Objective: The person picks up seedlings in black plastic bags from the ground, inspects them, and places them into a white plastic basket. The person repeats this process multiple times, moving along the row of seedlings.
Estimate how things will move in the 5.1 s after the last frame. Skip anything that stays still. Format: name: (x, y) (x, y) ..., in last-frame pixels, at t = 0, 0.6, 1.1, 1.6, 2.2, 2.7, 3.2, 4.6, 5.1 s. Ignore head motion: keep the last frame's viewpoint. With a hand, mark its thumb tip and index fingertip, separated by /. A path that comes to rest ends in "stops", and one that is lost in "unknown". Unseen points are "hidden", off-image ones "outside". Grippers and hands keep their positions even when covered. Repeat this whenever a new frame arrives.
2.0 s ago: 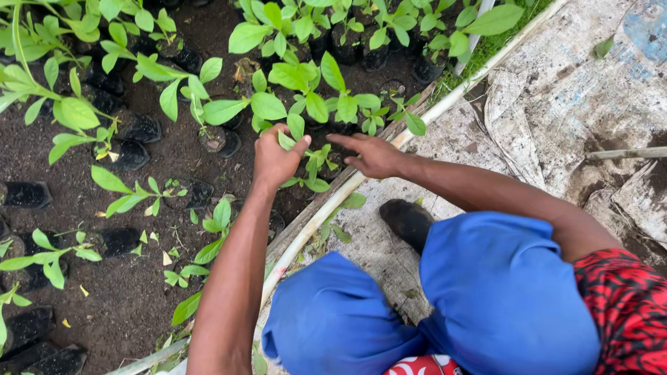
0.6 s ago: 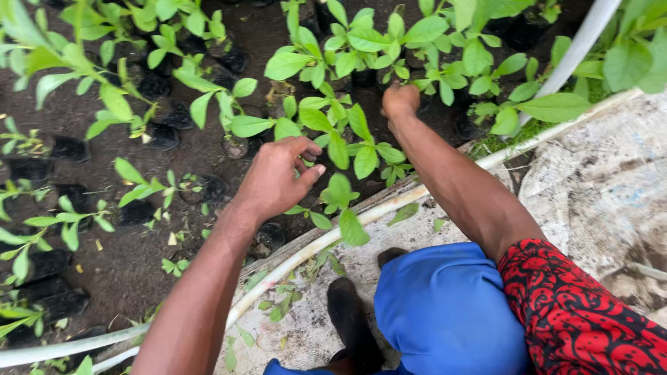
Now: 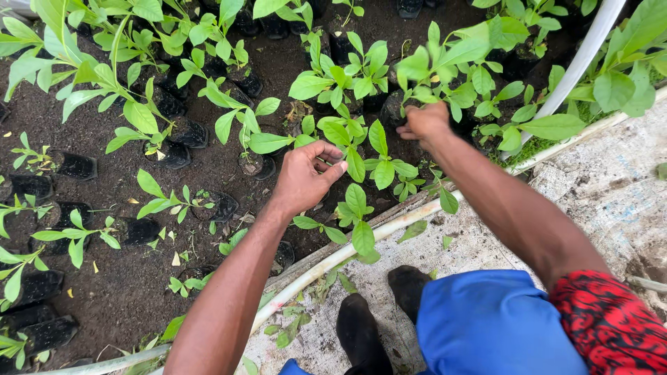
tall seedling in black bag: (398, 107) (397, 137) (294, 198) (215, 338) outside outside outside outside hidden
left hand: (344, 167)/(339, 159) (412, 172)/(390, 111) (312, 229)/(291, 175) (243, 341)/(203, 323) outside outside (220, 370)/outside outside (55, 274)/(102, 249)
right hand: (407, 105)/(407, 110) (426, 115)/(423, 130) (322, 189)/(308, 175) (225, 301)/(226, 302) outside (175, 347)/(166, 355) (190, 359)/(185, 352) outside (193, 352)/(192, 350)

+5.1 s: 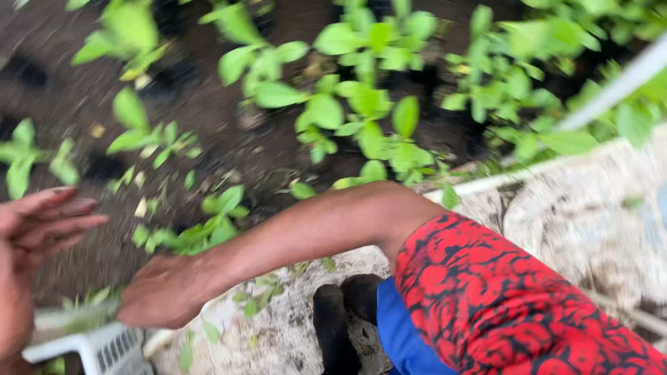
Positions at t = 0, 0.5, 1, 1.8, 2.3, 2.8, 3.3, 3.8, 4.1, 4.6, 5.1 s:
broad-leaved seedling in black bag: hidden hidden (474, 110) (507, 70) (458, 98) (432, 110) (419, 172) (415, 170) (419, 174) (416, 191) (431, 162)
left hand: (3, 208)/(64, 187) (431, 100)/(407, 114) (477, 129)/(446, 142) (459, 112)/(443, 122) (469, 137)/(447, 73) (433, 144)/(434, 87) (379, 183)/(431, 144) (393, 183)/(433, 148) (400, 190)/(440, 161) (399, 204)/(427, 187) (413, 186)/(444, 145)
right hand: (159, 316)/(156, 314) (476, 90)/(464, 105) (476, 97)/(470, 104) (520, 63)/(509, 78) (497, 92)/(480, 110) (484, 94)/(470, 95) (445, 131)/(435, 129) (447, 161)/(439, 145) (445, 150)/(440, 144) (452, 182)/(432, 181) (474, 138)/(471, 137)

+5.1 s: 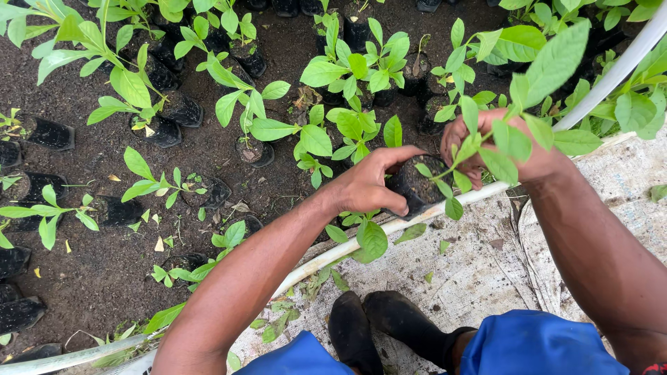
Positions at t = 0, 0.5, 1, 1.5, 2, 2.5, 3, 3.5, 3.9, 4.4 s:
broad-leaved seedling in black bag: (419, 184) (415, 177) (407, 168) (431, 157) (468, 169) (483, 176) (468, 169) (428, 108) (424, 100) (430, 112)
small seedling in black bag: hidden hidden hidden hidden hidden hidden hidden hidden (537, 125) (546, 114)
left hand: (404, 209)/(432, 166) (403, 202)/(428, 159) (400, 197)/(413, 144) (439, 184)/(439, 134) (477, 194)/(484, 144) (487, 198)/(493, 162) (479, 193)/(480, 152) (447, 135)/(429, 80) (440, 125)/(425, 74) (443, 138)/(436, 86)
right hand: (457, 159)/(454, 157) (449, 168)/(445, 162) (461, 169)/(457, 161) (478, 218)/(480, 211) (488, 170)/(538, 128) (535, 169)/(539, 155) (568, 166)/(568, 146) (541, 132)/(537, 135) (542, 122)/(538, 109) (577, 109)/(576, 112)

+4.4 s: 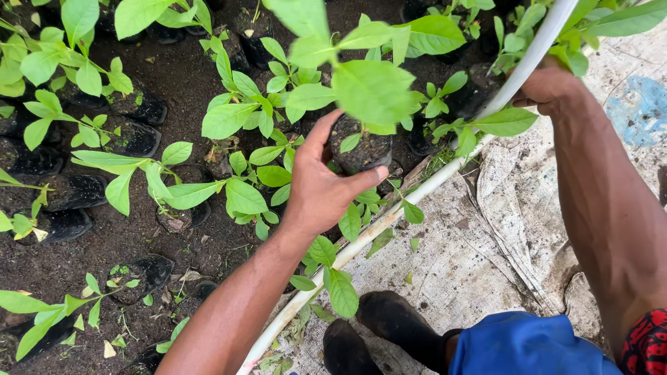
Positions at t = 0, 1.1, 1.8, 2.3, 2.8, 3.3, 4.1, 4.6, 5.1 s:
broad-leaved seedling in black bag: (362, 145) (65, 344) outside outside (130, 367) outside outside outside outside
small seedling in black bag: (477, 91) (341, 190) (79, 242) (113, 253) stops
left hand: (385, 172)/(360, 112) (108, 340)/(23, 325) outside outside (167, 366)/(97, 346) outside outside outside outside
right hand: (505, 76)/(504, 78) (340, 164)/(333, 153) (60, 245)/(80, 229) (220, 196)/(230, 189) (218, 196)/(181, 166) (198, 208)/(192, 201) outside outside outside

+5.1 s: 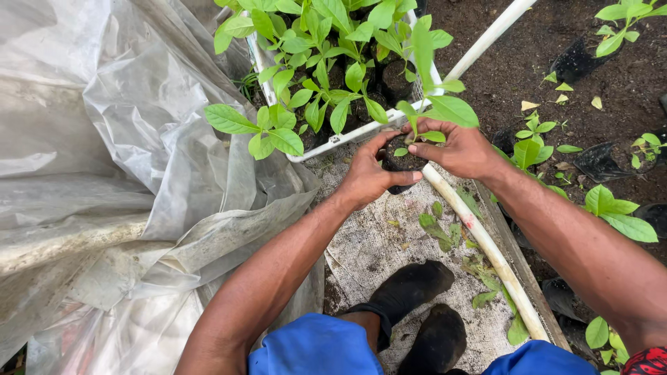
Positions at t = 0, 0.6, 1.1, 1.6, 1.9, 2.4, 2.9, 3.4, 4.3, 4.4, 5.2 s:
broad-leaved seedling in black bag: (402, 159) (395, 159) (421, 145) (351, 102) (346, 97) hidden hidden hidden hidden hidden hidden
left hand: (419, 177)/(409, 136) (410, 176)/(391, 138) (376, 149)/(379, 132) (325, 56)/(346, 77) (306, 53)/(334, 75) outside outside outside outside outside outside
right hand: (413, 149)/(409, 138) (410, 202)/(412, 153) (415, 158)/(423, 121) (337, 127)/(347, 86) (326, 134)/(347, 95) (370, 168)/(372, 160) (566, 233)/(561, 233) outside outside outside outside

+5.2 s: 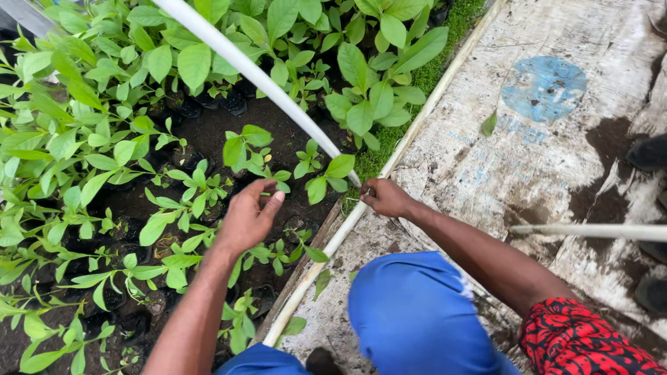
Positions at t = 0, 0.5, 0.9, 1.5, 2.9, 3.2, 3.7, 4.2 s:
left hand: (282, 194)/(276, 180) (272, 141)/(273, 122) (304, 78)/(299, 66) (272, 72)/(244, 50) (302, 54)/(296, 15) (342, 60)/(334, 37) (375, 63)/(382, 37) (368, 46)/(354, 8)
right hand: (363, 199)/(364, 195) (377, 161)/(374, 161) (407, 138)/(411, 134) (361, 60)/(358, 57) outside outside (433, 57)/(431, 49) (407, 39)/(404, 13)

